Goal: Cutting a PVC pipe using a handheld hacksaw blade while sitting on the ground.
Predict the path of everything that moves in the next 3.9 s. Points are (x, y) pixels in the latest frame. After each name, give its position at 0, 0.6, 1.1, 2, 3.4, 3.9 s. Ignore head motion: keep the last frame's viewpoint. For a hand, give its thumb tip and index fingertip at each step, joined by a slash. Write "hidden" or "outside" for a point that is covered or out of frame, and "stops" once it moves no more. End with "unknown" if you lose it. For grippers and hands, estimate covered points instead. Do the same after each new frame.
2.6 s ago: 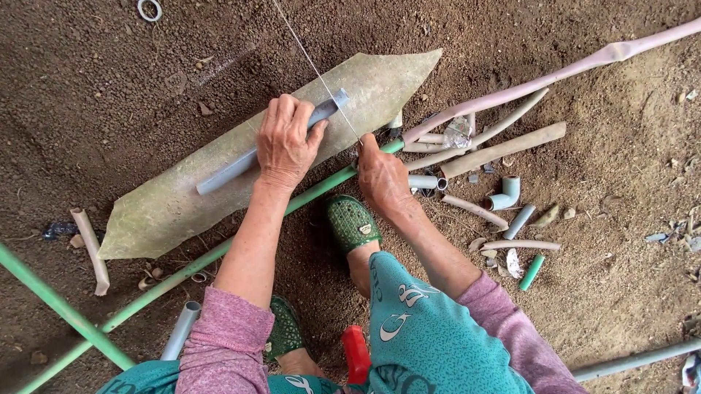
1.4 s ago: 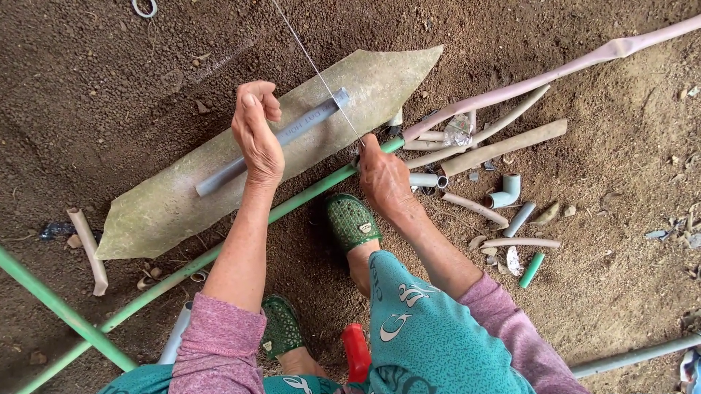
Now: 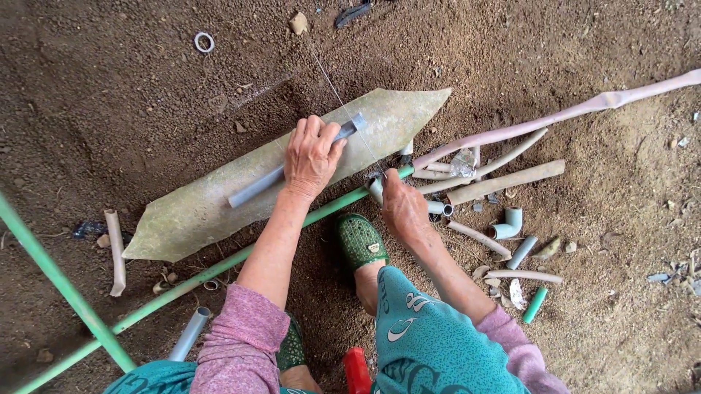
left hand: (343, 139)/(333, 135) (340, 134)/(330, 135) (339, 135)/(329, 133) (335, 124)/(328, 125) (340, 127)/(329, 127) (340, 127)/(330, 125)
right hand: (376, 189)/(384, 186) (370, 180)/(376, 179) (372, 178)/(376, 176) (369, 165)/(377, 172) (374, 166)/(375, 172) (368, 170)/(375, 173)

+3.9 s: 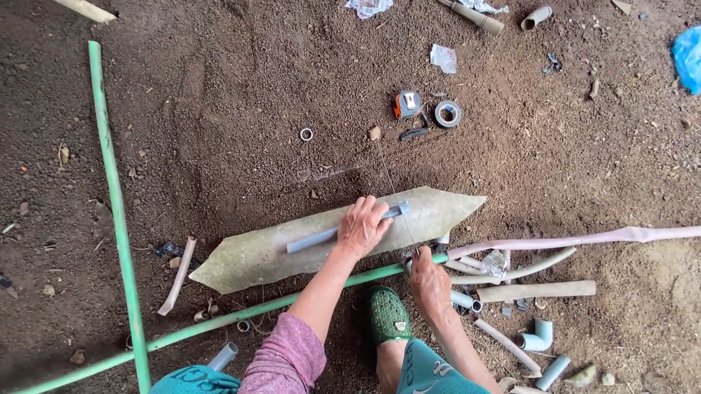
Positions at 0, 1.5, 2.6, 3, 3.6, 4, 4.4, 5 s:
hacksaw blade: (396, 197) (392, 211) (390, 206) (387, 198) (390, 206) (388, 203) (391, 208) (393, 215)
left hand: (389, 218)/(381, 215) (375, 222)/(372, 216) stops
right hand: (408, 258)/(413, 262) (414, 263)/(410, 266) (415, 259)/(410, 260) (411, 255)/(407, 257) (421, 271)/(416, 272) (416, 262)/(412, 265) (414, 264)/(411, 268) (427, 287)/(421, 290)

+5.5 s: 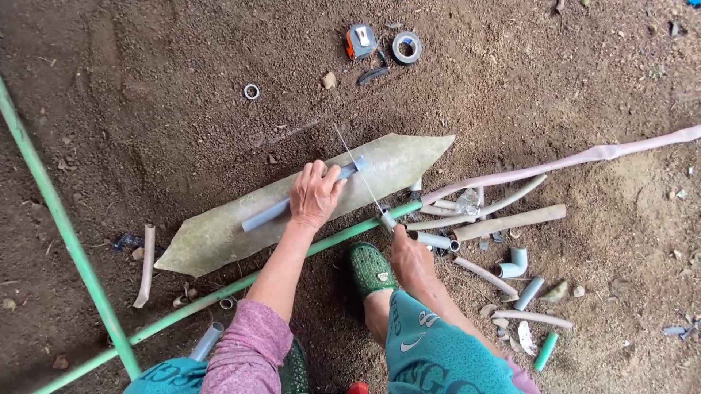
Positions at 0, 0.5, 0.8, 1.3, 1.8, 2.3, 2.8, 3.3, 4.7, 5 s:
hacksaw blade: (358, 169) (358, 168) (354, 159) (356, 163) (356, 162) (357, 163) (358, 163) (359, 165) (351, 149) (354, 155)
right hand: (402, 240)/(395, 244) (402, 243)/(398, 247) (390, 218)/(386, 223) (393, 224)/(389, 227) (399, 229)/(393, 231) (398, 227)/(392, 230) (397, 228)/(390, 231) (395, 237)/(393, 238) (387, 215)/(381, 216) (391, 221)/(384, 222)

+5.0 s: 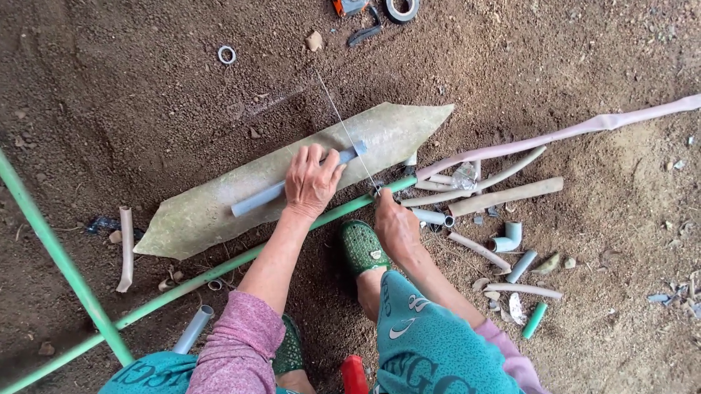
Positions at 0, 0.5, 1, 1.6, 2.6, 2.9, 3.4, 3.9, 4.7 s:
right hand: (387, 203)/(379, 204) (388, 204)/(380, 208) (386, 200)/(380, 200) (382, 193)/(377, 197) (396, 216)/(391, 218) (388, 203)/(385, 205) (395, 216)/(391, 217) stops

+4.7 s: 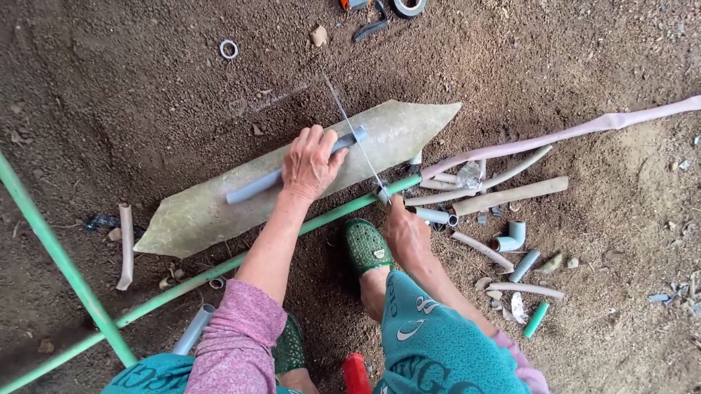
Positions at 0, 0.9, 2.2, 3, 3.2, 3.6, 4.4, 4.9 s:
right hand: (395, 212)/(389, 210) (399, 210)/(392, 209) (395, 210)/(388, 211) (396, 220)/(391, 219) (383, 193)/(376, 192) (386, 193)/(379, 194) (388, 203)/(383, 204) (386, 206)/(384, 197)

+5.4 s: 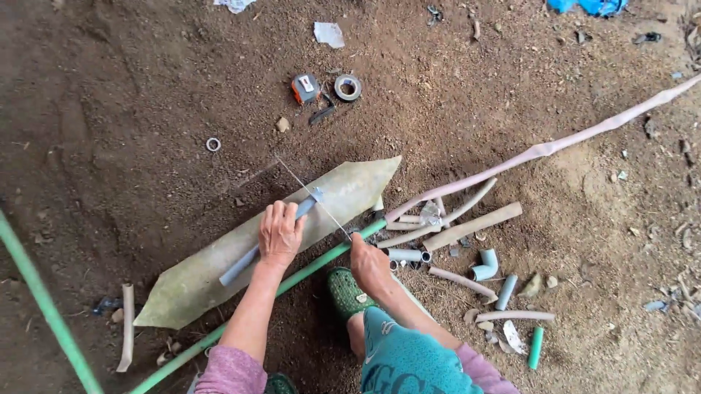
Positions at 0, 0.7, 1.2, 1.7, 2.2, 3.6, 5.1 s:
grey-blue PVC pipe with a notched end: (272, 238) (268, 257) (253, 345) (234, 280) (218, 225) (252, 206) (241, 256)
hacksaw blade: (313, 197) (316, 209) (331, 268) (315, 264) (269, 171) (291, 170) (285, 186)
left hand: (303, 215)/(294, 215) (300, 234)/(291, 231) (281, 309)/(270, 309) unknown
right hand: (354, 248)/(351, 245) (361, 266)/(360, 262) (375, 294)/(389, 292) (364, 287)/(378, 286) (329, 201)/(342, 207) (319, 186)/(323, 193) (321, 202)/(327, 208)

